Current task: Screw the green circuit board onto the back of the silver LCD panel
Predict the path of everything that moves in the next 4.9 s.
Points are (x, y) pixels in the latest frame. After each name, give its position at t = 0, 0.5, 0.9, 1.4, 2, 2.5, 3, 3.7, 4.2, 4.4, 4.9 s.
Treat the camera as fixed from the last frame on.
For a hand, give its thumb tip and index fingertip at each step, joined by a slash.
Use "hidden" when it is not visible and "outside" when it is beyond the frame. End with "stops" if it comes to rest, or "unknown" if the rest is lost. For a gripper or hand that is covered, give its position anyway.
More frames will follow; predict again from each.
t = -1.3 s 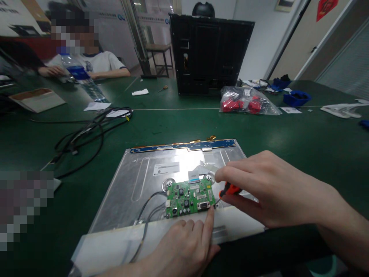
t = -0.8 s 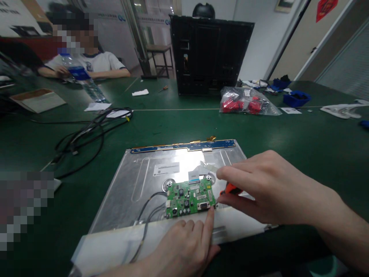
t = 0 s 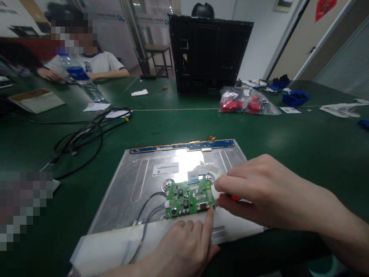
orange and black screwdriver: (229, 198) (227, 199) (224, 197) (228, 195) (226, 197) (228, 187) (229, 187) (230, 187) (232, 185) (232, 189) (232, 185)
left hand: (212, 245)/(209, 221) (213, 243)/(211, 219) (212, 244)/(210, 218) (213, 243)/(211, 215) (212, 246)/(209, 222) (212, 245)/(211, 217) stops
right hand: (222, 199)/(228, 199) (235, 206)/(231, 206) (221, 199)/(227, 196) (233, 202)/(218, 194) (217, 199)/(217, 196) (217, 201)/(219, 182) (225, 192)/(219, 183) (227, 194)/(222, 186) (219, 194)/(219, 184) (228, 199)/(224, 191) (219, 199)/(221, 184)

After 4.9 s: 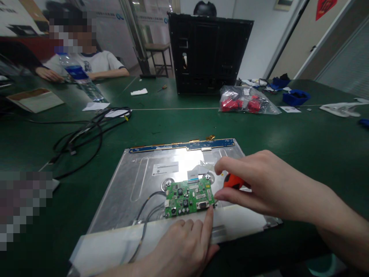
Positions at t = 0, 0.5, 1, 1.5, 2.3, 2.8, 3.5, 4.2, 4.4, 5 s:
right hand: (219, 198)/(220, 183) (232, 201)/(225, 190) (217, 202)/(223, 180) (227, 191)/(220, 181) (227, 194)/(222, 184) (226, 192)/(220, 183) (229, 196)/(222, 188) (239, 200)/(222, 185) (231, 203)/(224, 191) (229, 196)/(223, 184)

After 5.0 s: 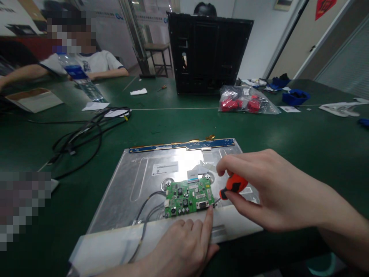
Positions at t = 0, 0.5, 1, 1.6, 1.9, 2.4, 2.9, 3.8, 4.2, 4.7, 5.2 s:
right hand: (230, 195)/(223, 183) (230, 192)/(222, 182) (222, 193)/(220, 183) (219, 199)/(221, 183) (229, 197)/(224, 188) (229, 194)/(224, 188) (221, 202)/(221, 184) (222, 195)/(221, 182) (227, 198)/(222, 185) (230, 195)/(223, 187) (224, 194)/(226, 189)

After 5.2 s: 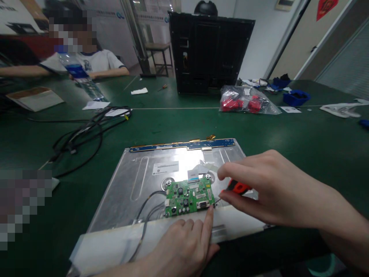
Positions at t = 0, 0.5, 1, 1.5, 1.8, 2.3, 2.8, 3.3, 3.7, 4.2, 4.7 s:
right hand: (225, 194)/(227, 189) (225, 194)/(224, 186) (223, 200)/(226, 189) (224, 198)/(224, 187) (230, 194)/(222, 186) (233, 195)/(224, 187) (230, 200)/(219, 183) (231, 191)/(220, 180) (222, 194)/(217, 179) (222, 197)/(220, 182) (225, 201)/(220, 183)

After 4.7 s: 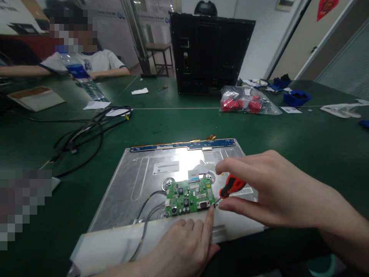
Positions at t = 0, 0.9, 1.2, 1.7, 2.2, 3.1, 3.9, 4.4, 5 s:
orange and black screwdriver: (231, 186) (232, 185) (233, 185) (232, 186) (232, 188) (232, 189) (233, 190) (234, 193) (231, 194)
left hand: (213, 244)/(211, 218) (214, 243)/(213, 214) (214, 245)/(212, 216) (214, 244)/(213, 215) (211, 219)/(209, 220) (214, 206)/(218, 203) (214, 204)/(217, 202) (212, 205)/(216, 204) (215, 204)/(217, 203)
right hand: (226, 201)/(221, 183) (230, 194)/(219, 181) (226, 195)/(219, 181) (235, 195)/(224, 186) (238, 200)/(220, 185) (231, 202)/(220, 189) (233, 200)/(225, 191) (235, 202)/(225, 195) (231, 200)/(229, 197)

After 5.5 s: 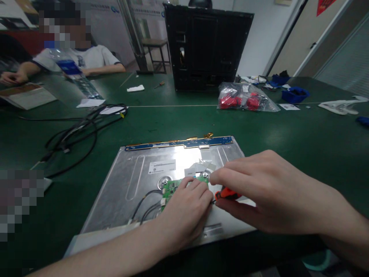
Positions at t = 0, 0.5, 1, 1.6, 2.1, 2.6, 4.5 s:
orange and black screwdriver: (226, 194) (227, 191) (231, 188) (232, 189) (225, 191) (228, 187) (242, 199)
left hand: (209, 205)/(214, 202) (208, 205)/(212, 203) (209, 204)/(211, 203) (209, 204)/(213, 203) (207, 206)/(213, 202) (207, 205)/(212, 204) (93, 216)/(103, 192)
right hand: (224, 199)/(221, 196) (226, 196)/(217, 191) (225, 194)/(220, 186) (226, 194)/(224, 189) (223, 200)/(219, 191) (221, 191)/(221, 186) (232, 197)/(229, 183)

